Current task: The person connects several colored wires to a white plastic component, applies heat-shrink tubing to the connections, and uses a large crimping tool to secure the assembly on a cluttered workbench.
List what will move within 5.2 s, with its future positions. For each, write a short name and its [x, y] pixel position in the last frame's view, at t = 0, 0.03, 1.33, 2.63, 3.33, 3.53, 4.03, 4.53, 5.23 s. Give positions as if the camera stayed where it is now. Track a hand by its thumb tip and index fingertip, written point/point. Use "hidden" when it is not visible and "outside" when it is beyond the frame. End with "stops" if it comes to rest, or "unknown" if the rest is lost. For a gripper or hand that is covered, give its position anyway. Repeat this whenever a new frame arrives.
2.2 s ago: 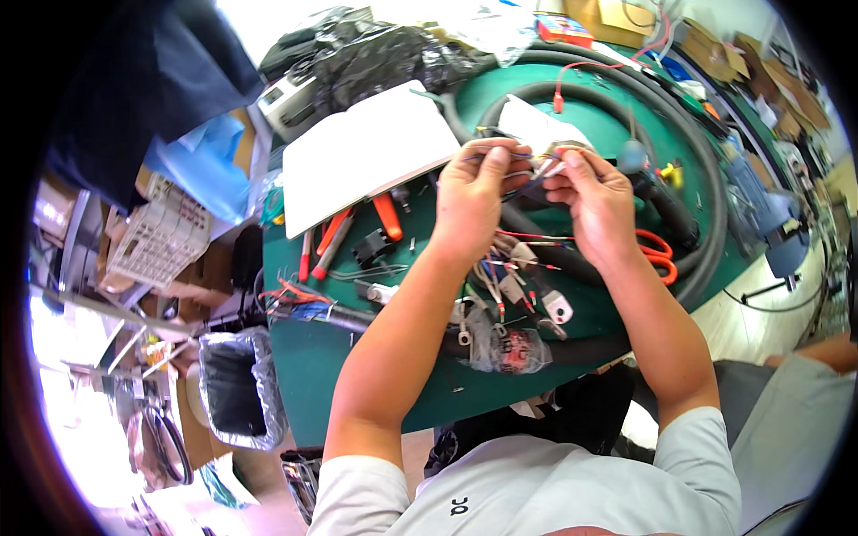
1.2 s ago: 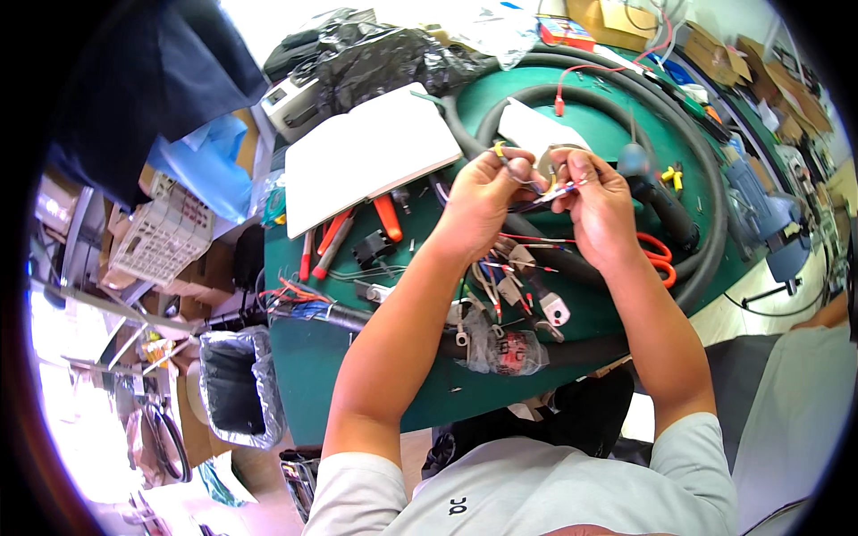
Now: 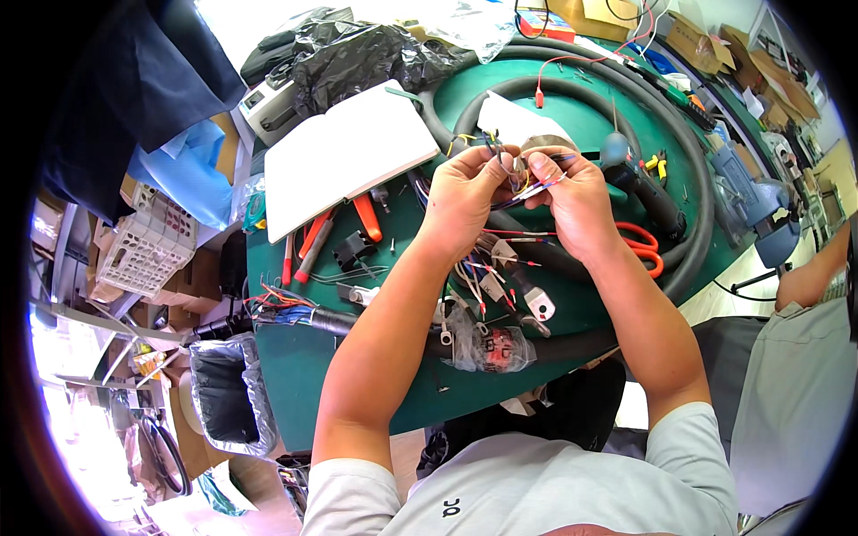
left hand: [508, 154]/[518, 155] [509, 155]/[519, 155] [513, 159]/[513, 159] [517, 157]/[524, 161] [496, 149]/[495, 155] [504, 154]/[501, 155] [537, 179]/[528, 165] [536, 177]/[520, 169] [515, 163]/[508, 158]
right hand: [536, 152]/[524, 155] [536, 153]/[524, 156] [527, 163]/[519, 170] [522, 169]/[518, 179] [531, 162]/[522, 171] [536, 157]/[526, 164] [542, 155]/[530, 161] [539, 154]/[529, 161] [548, 148]/[532, 152]

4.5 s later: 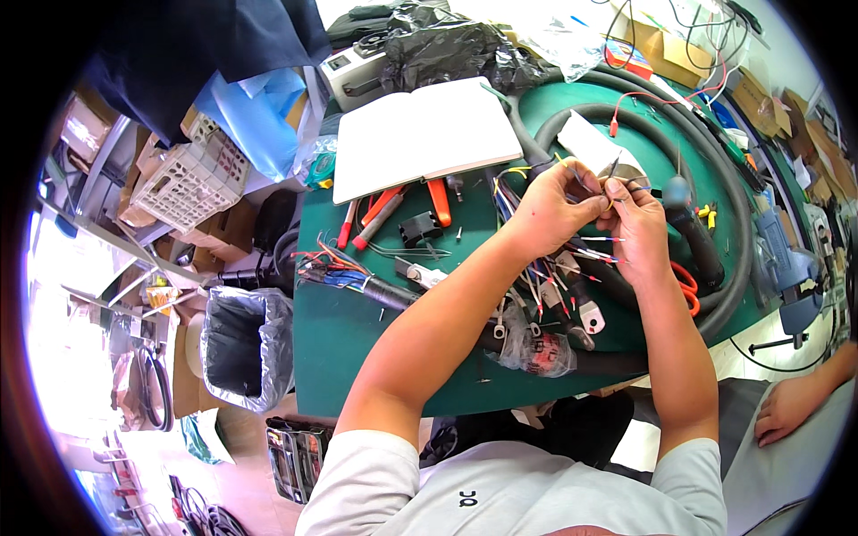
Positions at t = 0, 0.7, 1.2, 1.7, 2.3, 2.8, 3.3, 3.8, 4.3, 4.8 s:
bundle of thin colored wires: [601, 188] [595, 188] [602, 190] [600, 183] [596, 186] [589, 185] stops
left hand: [610, 200]/[597, 189] [594, 182]/[587, 177] [612, 208]/[601, 191] [609, 203]/[598, 188] [604, 197]/[590, 187] [583, 177]/[571, 154] [574, 167]/[547, 133] [569, 168]/[565, 136] [566, 165]/[566, 141] [569, 162]/[569, 152]

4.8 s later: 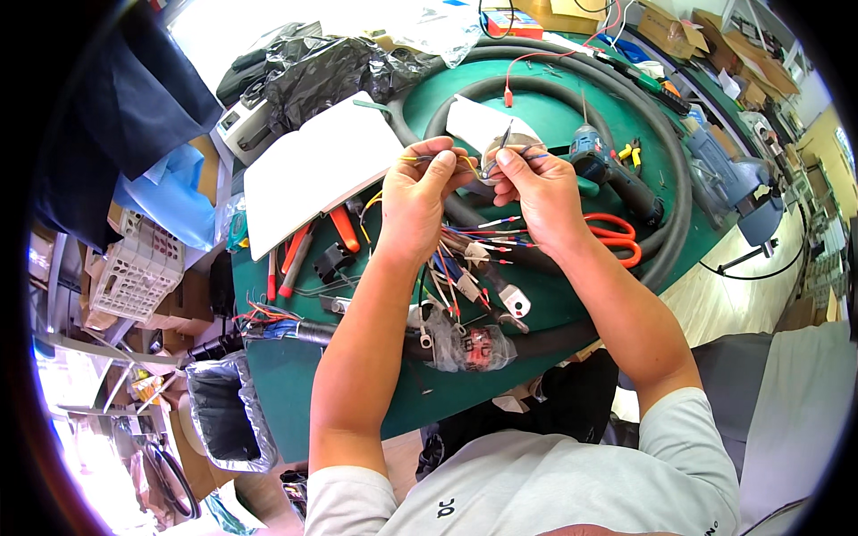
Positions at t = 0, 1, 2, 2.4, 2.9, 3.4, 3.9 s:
bundle of thin colored wires: [473, 166] [481, 167] [487, 160] [483, 162] [495, 177] [478, 169] [488, 167]
left hand: [449, 152]/[450, 142] [474, 165]/[470, 162] [488, 177]/[480, 155] [487, 172]/[486, 174] [488, 175]/[492, 180] [471, 161]/[481, 172] [486, 171]/[492, 180]
right hand: [504, 151]/[491, 158] [501, 153]/[490, 159] [496, 155]/[484, 166] [492, 159]/[480, 162] [533, 135]/[510, 138] [525, 176]/[542, 139] [507, 174]/[511, 154]

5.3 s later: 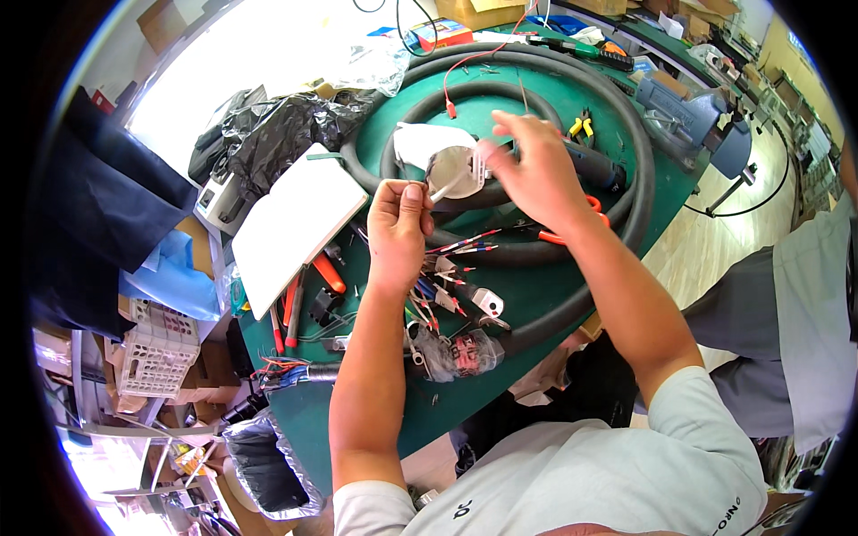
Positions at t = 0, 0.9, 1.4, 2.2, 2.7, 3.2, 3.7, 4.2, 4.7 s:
white plastic charging-gun housing: [440, 154] [417, 216] [410, 205] [595, 235] [595, 225] [593, 227] [581, 244] [568, 250] [565, 249]
bundle of thin colored wires: [421, 190] [304, 267] [290, 253] [343, 221] [380, 231] [411, 245] [423, 216] [431, 218] [421, 225]
left hand: [417, 185]/[425, 195] [293, 266]/[306, 270] [274, 253]/[286, 252] [314, 236]/[352, 225] [354, 244]/[385, 240] [396, 259]/[419, 257] [417, 225]/[436, 226] [428, 222]/[446, 222] [418, 229]/[436, 216]
right hand: [484, 148]/[489, 124] [473, 235]/[465, 175] [451, 224]/[448, 188] [718, 229]/[685, 250] [716, 217]/[664, 232] [705, 206]/[668, 237] [662, 235]/[640, 255] [648, 258]/[628, 259] [647, 242]/[631, 261]

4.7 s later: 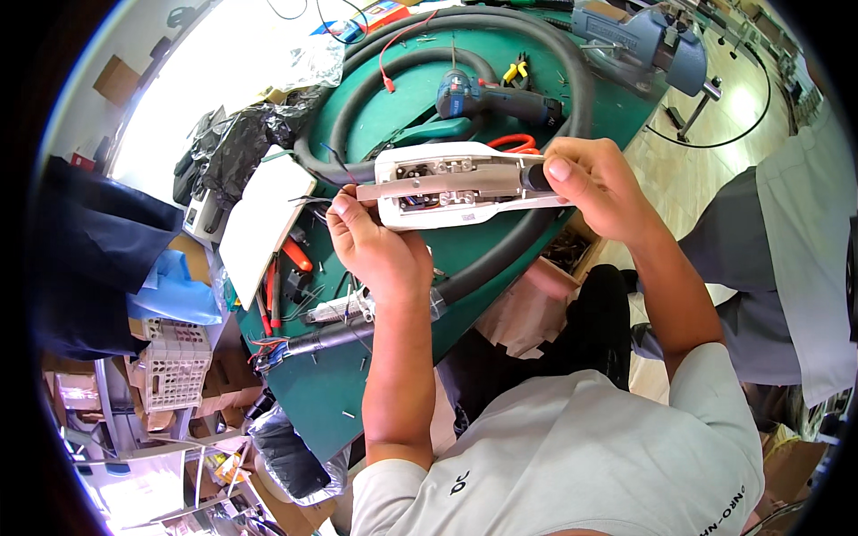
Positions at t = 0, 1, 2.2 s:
left hand: [337, 198]/[354, 184] [340, 209]/[357, 200] [347, 210]/[366, 199]
right hand: [548, 160]/[553, 187] [535, 165]/[549, 195] [553, 187]/[555, 200]

